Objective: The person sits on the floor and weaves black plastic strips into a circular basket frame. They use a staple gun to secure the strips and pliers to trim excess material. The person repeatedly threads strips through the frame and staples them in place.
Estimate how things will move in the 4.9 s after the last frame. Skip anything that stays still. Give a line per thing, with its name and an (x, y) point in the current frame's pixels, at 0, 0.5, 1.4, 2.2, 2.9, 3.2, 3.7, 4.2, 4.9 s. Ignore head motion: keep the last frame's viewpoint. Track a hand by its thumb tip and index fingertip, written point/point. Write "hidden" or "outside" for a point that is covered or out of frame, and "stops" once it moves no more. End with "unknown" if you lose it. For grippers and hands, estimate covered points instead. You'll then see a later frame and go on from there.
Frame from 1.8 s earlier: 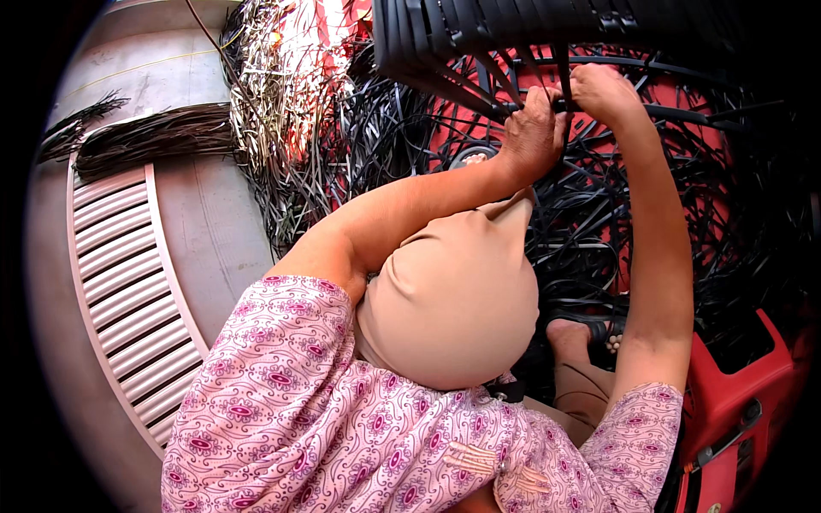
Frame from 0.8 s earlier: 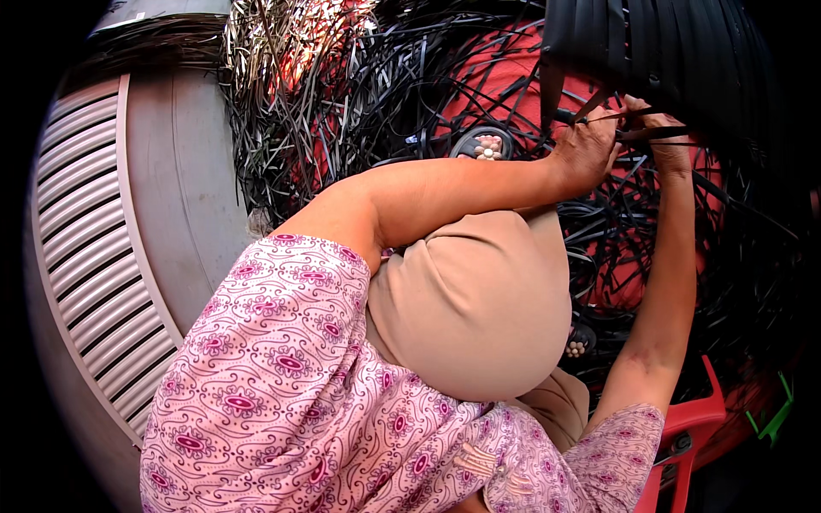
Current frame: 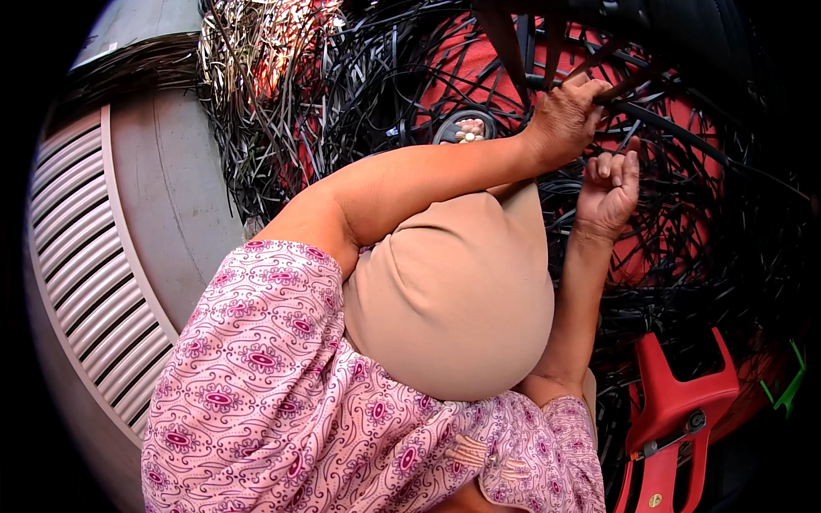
black metal frame with woven strips: (635, 58) (629, 81) (628, 73) (632, 63) (624, 61) stops
black plastic strip: (631, 133) (612, 142) (664, 144) (609, 83) (618, 98) (632, 128) (606, 118) stops
right hand: (634, 155)/(630, 137) (598, 126)/(593, 131) (711, 162)/(715, 164) (606, 69)/(606, 56) (648, 101)/(662, 73) (635, 135)/(637, 122) (612, 123)/(603, 137) (614, 123)/(603, 135) (605, 113)/(597, 108)

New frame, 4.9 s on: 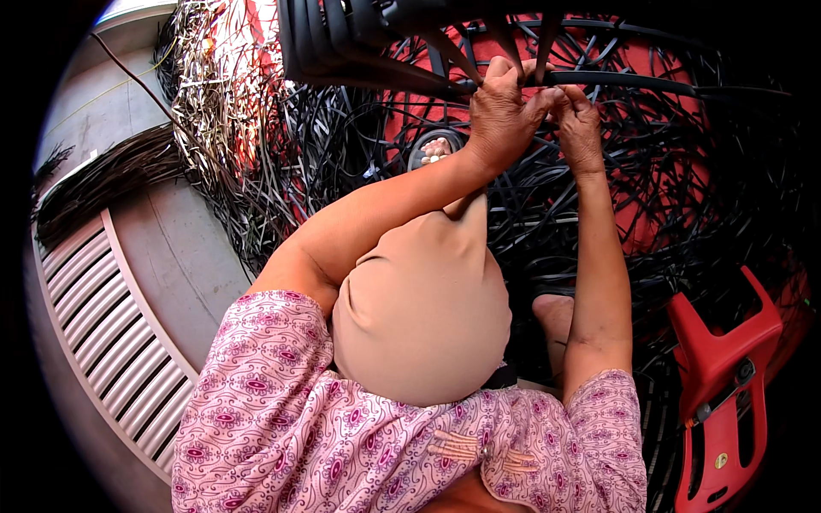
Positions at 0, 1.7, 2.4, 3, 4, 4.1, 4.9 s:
black metal frame with woven strips: (539, 32) (542, 20) (537, 26) (539, 24) (536, 27) (540, 41) (522, 27)
black plastic strip: (549, 103) (566, 51) (576, 100) (565, 103) (560, 94) (559, 101) (551, 85)
left hand: (552, 92)/(544, 72) (557, 90)/(546, 66) (549, 88)/(550, 70) (549, 89)/(550, 69) (540, 128)/(536, 68) (533, 143)/(533, 84) (528, 85)/(535, 62)
right hand: (552, 91)/(544, 88) (557, 37)/(556, 22) (591, 92)/(591, 73) (582, 87)/(574, 93) (565, 95)/(566, 107) (566, 97)/(567, 109) (558, 87)/(552, 64)

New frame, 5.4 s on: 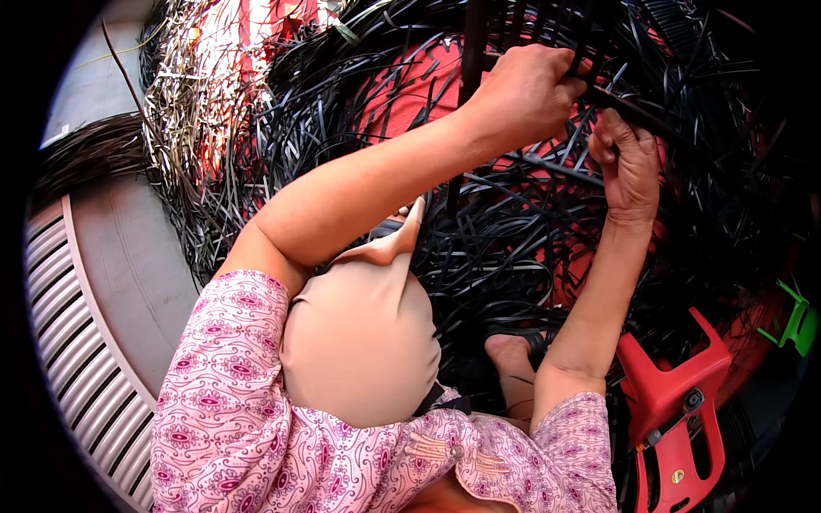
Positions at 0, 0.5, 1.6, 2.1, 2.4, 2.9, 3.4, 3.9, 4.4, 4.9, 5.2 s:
black metal frame with woven strips: (609, 83) (610, 159) (609, 171) stops
gray pneumatic staple gun: (681, 412) (681, 412) (681, 412) (683, 408) (684, 407) (693, 398) (623, 230) (601, 209) stops
black plastic strip: (598, 110) (568, 158) (564, 184) (548, 180) (560, 184) (569, 182) (582, 180) stops
left hand: (579, 90)/(575, 86) (561, 149)/(558, 146) (569, 173)/(572, 181) (559, 163)/(560, 172) (566, 167)/(568, 177) (571, 169)/(574, 177) (577, 174)/(580, 179) (579, 177)/(582, 185) (579, 180)/(584, 183) (579, 181)/(585, 182) (577, 180)/(579, 187)
right hand: (611, 110)/(602, 108) (580, 155)/(582, 171) (561, 186)/(552, 187) (708, 381)/(718, 386) (663, 423)/(679, 417) (685, 404)/(696, 404) (613, 269)/(624, 261) (596, 242)/(610, 234) (594, 241)/(610, 232) (594, 240)/(608, 234) (591, 240)/(601, 231)

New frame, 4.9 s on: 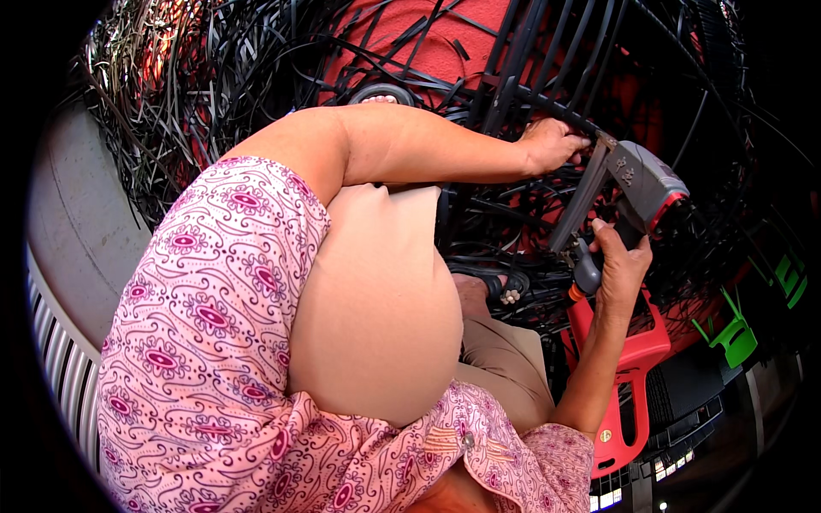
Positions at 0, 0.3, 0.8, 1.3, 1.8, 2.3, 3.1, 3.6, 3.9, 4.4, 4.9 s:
black metal frame with woven strips: (622, 122) (622, 122) (622, 122) (622, 122) (622, 122) (622, 122) (622, 122) (622, 122) (622, 122) (622, 122) (619, 153)
gray pneumatic staple gun: (622, 196) (623, 194) (677, 316) (625, 371) (618, 380) stops
purple-handled cutting pliers: hidden hidden hidden hidden (482, 481) (471, 486) (473, 511) outside outside (697, 278) (631, 190)
left hand: (584, 144)/(588, 146) (582, 142)/(581, 149) (579, 140)/(575, 151) (577, 130)/(571, 140) (610, 152)/(582, 155) (511, 434)/(484, 410) (438, 445)/(419, 397) outside/(548, 462) (672, 424)/(608, 377) (618, 136)/(611, 116) (605, 141)/(606, 129)
right hand: (598, 219)/(611, 215) (594, 218)/(605, 210) (662, 331)/(670, 320) (613, 371)/(621, 378) (582, 398)/(596, 406) (482, 466)/(489, 470) (469, 501)/(477, 500) outside/(553, 510) (624, 468)/(667, 422) (686, 275)/(671, 219) (607, 196)/(647, 180)

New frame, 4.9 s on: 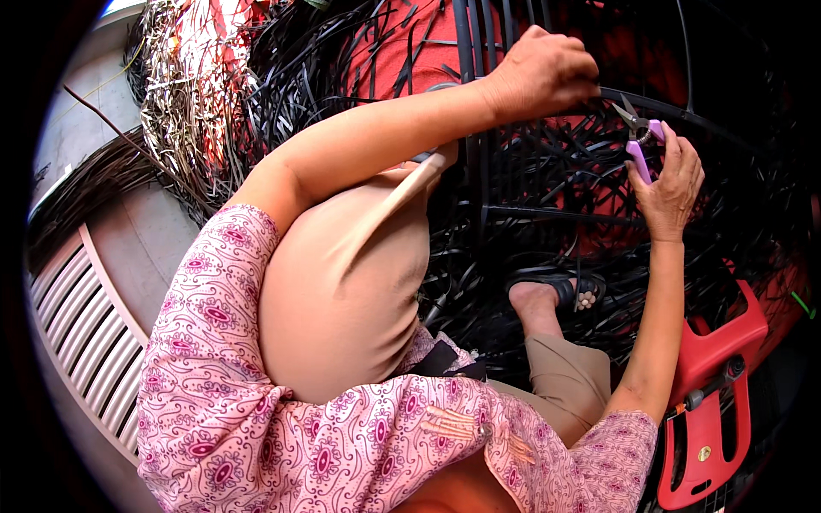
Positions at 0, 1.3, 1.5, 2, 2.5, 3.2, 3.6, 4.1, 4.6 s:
black metal frame with woven strips: (609, 103) (631, 127) (631, 127) (631, 127) (605, 138) (696, 113) (748, 250) (645, 148) (640, 181)
purple-handled cutting pliers: (641, 139) (654, 172) (727, 283) (688, 425) hidden hidden hidden hidden hidden
left hand: (593, 97)/(588, 85) (587, 10)/outside outside (516, 80)/(527, 72) (460, 212)/(472, 195) (752, 306)/(791, 255) unknown
right hand: (638, 161)/(666, 123) (636, 200)/(679, 160) (691, 289)/(739, 282) (692, 416)/(688, 418) (739, 380)/(740, 402) (741, 239)/(726, 233) (785, 382)/(775, 387) (772, 276)/(759, 261) (759, 318)/(725, 264)

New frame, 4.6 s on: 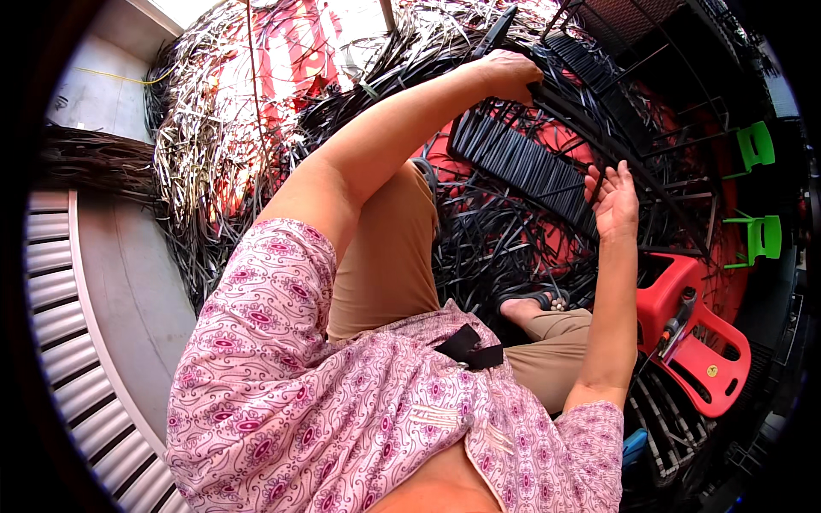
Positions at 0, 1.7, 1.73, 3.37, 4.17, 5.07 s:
black metal frame with woven strips: (571, 154) (556, 162) (556, 162) (567, 162) (558, 165) (560, 160)
black plastic strip: hidden (538, 115) (537, 115) (617, 88) (577, 123) (551, 111)
left hand: (529, 107)/(533, 88) (534, 106)/(545, 94) (534, 107)/(544, 94) (543, 111)/(550, 93) (543, 107)/(555, 95) (539, 112)/(543, 97)
right hand: (625, 160)/(611, 166) (536, 117)/(528, 119) (536, 117)/(528, 120) (733, 156)/(746, 134) (582, 141)/(576, 138) (562, 109)/(551, 111)

